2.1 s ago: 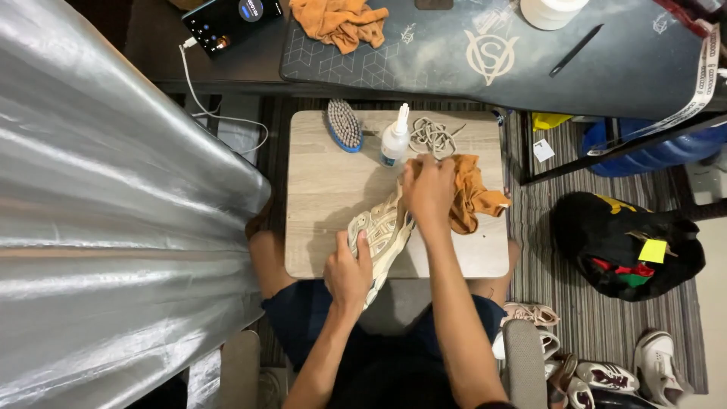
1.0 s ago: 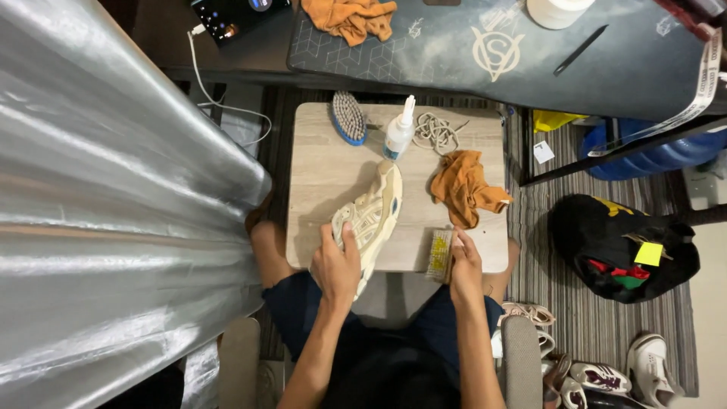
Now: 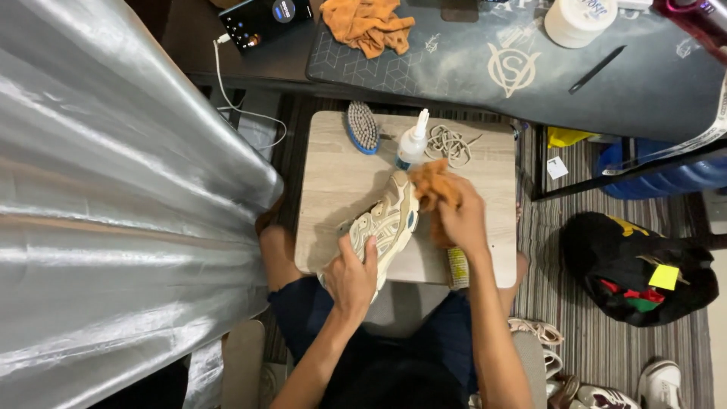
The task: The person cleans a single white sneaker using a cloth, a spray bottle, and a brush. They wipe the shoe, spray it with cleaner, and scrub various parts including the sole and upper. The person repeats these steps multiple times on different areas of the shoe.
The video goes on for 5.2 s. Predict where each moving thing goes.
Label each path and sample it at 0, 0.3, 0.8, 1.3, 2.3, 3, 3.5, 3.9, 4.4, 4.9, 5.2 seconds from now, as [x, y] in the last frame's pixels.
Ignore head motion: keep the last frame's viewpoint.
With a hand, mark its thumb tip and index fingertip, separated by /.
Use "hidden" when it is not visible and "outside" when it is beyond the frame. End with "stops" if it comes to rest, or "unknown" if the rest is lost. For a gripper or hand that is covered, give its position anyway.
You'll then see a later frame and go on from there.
orange cloth: [435, 189] [416, 188] [422, 196] [401, 241] [427, 226] [390, 249] [390, 247] [383, 268] [391, 254] [406, 247] [413, 236]
left hand: [374, 240]/[354, 240] [373, 240]/[354, 239] [374, 245]/[361, 244] [365, 243]/[355, 242] [352, 231]/[346, 234] [356, 234]/[348, 237] [357, 233]/[349, 234] [355, 233]/[348, 236] [361, 236]/[351, 238] [367, 240]/[356, 240] [376, 243]/[364, 241]
right hand: [433, 200]/[429, 179] [404, 195]/[410, 179] [421, 214]/[422, 190] [403, 265]/[398, 241] [425, 227]/[440, 202] [388, 259]/[383, 249] [395, 244]/[389, 227] [388, 263]/[380, 249] [401, 253]/[396, 239] [410, 252]/[407, 234] [417, 237]/[414, 225]

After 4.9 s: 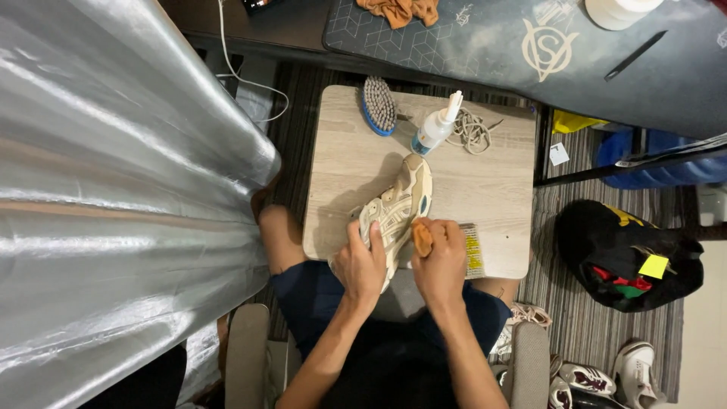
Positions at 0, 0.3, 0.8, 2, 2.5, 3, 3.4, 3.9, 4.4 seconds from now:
cream-white sneaker: [390, 218] [390, 223] [394, 222] [396, 220] [401, 221] [399, 222] [400, 225] [406, 229] [399, 225]
orange cloth: [421, 237] [430, 226] [445, 182] [455, 204] [447, 193] [451, 195] [455, 160] [461, 164] [439, 209]
left hand: [378, 227]/[365, 227] [387, 231]/[374, 228] [393, 232]/[379, 229] [386, 229]/[374, 227] [393, 230]/[380, 229] [396, 232]/[382, 229] [394, 233]/[381, 229] [400, 236]/[385, 232] [385, 227]/[372, 226]
right hand: [422, 241]/[420, 223] [430, 226]/[428, 213] [441, 180]/[442, 170] [441, 199]/[445, 192] [445, 192]/[442, 184] [440, 196]/[440, 187] [439, 162]/[444, 153] [446, 158]/[445, 147] [441, 214]/[441, 190]

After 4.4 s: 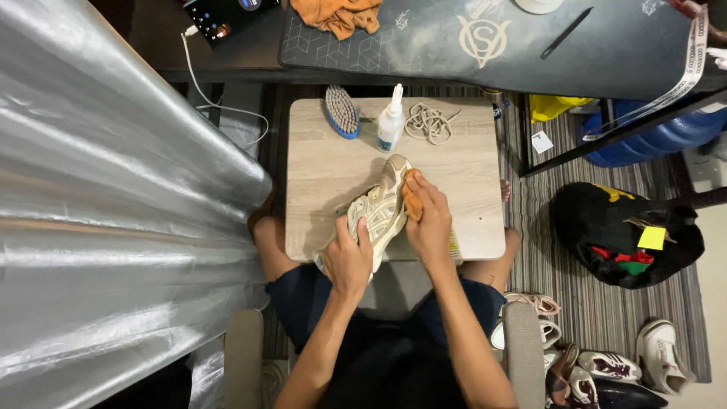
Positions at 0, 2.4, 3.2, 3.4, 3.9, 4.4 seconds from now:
cream-white sneaker: [374, 216] [353, 228] stops
orange cloth: [411, 198] [374, 238] stops
right hand: [415, 202]/[409, 178] [379, 253]/[368, 227] stops

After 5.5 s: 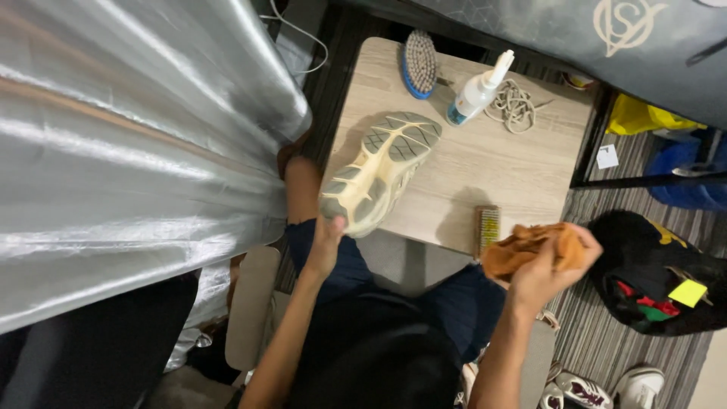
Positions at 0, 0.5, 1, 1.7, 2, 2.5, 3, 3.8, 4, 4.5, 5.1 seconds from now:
cream-white sneaker: [379, 173] [363, 174] [405, 185] [404, 207] [401, 211] [402, 214] [397, 211] [414, 207] [418, 206] [432, 215] [402, 187]
orange cloth: [532, 250] [511, 197] [557, 237] stops
white spray bottle with blue label: [477, 93] [477, 93] [477, 93] [528, 124] [499, 229] [499, 319] [564, 313] [564, 316] [503, 362] [573, 368] [471, 324]
left hand: [349, 219]/[339, 189] [377, 217]/[326, 172] [420, 235]/[381, 172] [393, 232]/[389, 200] [383, 232]/[376, 200] [377, 228]/[370, 205] [383, 218]/[386, 192] [404, 223]/[404, 188] [408, 223]/[410, 190] [434, 242]/[432, 211] [432, 245]/[409, 239]
right hand: [558, 230]/[570, 229] [494, 210]/[520, 181] [472, 158]/[538, 122] [514, 117]/[537, 106] [521, 233]/[500, 204] [528, 345]/[492, 288] [635, 323]/[561, 276] [614, 341]/[574, 278] outside/[472, 333] outside/[565, 317] [442, 328]/[461, 275]

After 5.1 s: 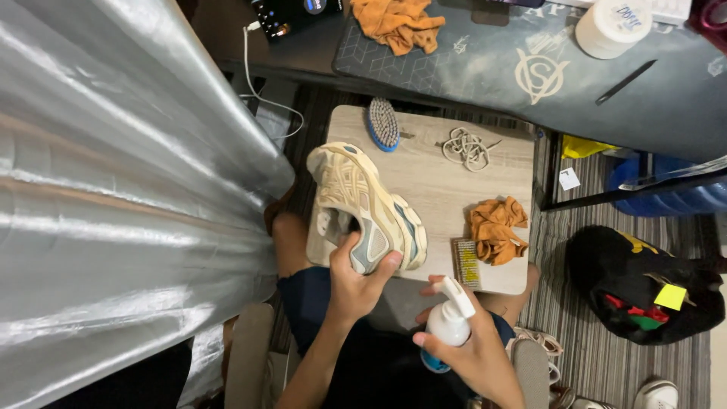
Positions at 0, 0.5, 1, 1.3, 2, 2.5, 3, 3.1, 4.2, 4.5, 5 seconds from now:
cream-white sneaker: [363, 207] [345, 204] [348, 204] [348, 203] [358, 204] [369, 211] [377, 216] [376, 216] [374, 218] [377, 215] [379, 210]
wooden brush with yellow bristles: [466, 262] [466, 262] [466, 262] [466, 262] [466, 262] [466, 262] [466, 262] [466, 262] [466, 262] [466, 262] [448, 257]
white spray bottle with blue label: [446, 326] [423, 337] [426, 335] [428, 332] [435, 334] [437, 333] [434, 324] [437, 326] [480, 181] [466, 178] [466, 178]
left hand: [396, 253]/[376, 252] [386, 245]/[371, 245] [385, 246]/[372, 241] [385, 246]/[372, 238] [381, 232]/[379, 227] [358, 212]/[365, 203] [352, 210]/[362, 193] [350, 210]/[359, 193] [349, 204]/[356, 197] [352, 206]/[367, 202] [365, 194]/[363, 194]
right hand: [416, 329]/[428, 279] [410, 319]/[425, 263] [411, 314]/[430, 258] [409, 312]/[428, 258] [410, 319]/[425, 277] [410, 317]/[427, 266] [406, 310]/[423, 275] [408, 312]/[429, 262] [441, 186]/[495, 164] [437, 275]/[491, 257] [437, 265]/[481, 250]

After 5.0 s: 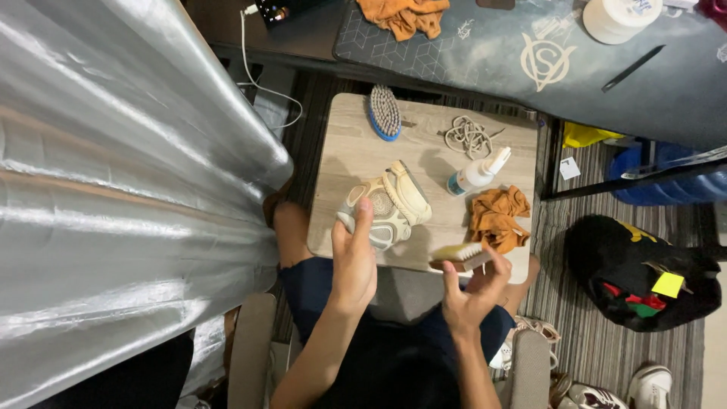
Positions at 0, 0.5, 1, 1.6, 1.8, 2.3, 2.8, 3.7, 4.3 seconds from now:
cream-white sneaker: [386, 207] [393, 205] [397, 209] [395, 210] [393, 215] [405, 218] [416, 241] [384, 216] [370, 218]
wooden brush with yellow bristles: [460, 257] [436, 221] [427, 211] [426, 225] [424, 206] [429, 261] [466, 254] [448, 245] [426, 255]
left hand: [373, 191]/[369, 190] [395, 201]/[395, 199] [400, 214]/[412, 221] [387, 219]/[393, 223] [407, 220]/[415, 222] [391, 222]/[402, 224] [436, 276]/[438, 271] [422, 263]/[420, 267] [399, 259]/[397, 271]
right hand: [443, 260]/[488, 246] [410, 230]/[464, 202] [410, 219]/[461, 189] [408, 230]/[458, 203] [411, 207]/[458, 180] [414, 261]/[459, 241] [442, 269]/[490, 218] [432, 251]/[456, 232] [419, 265]/[435, 234]

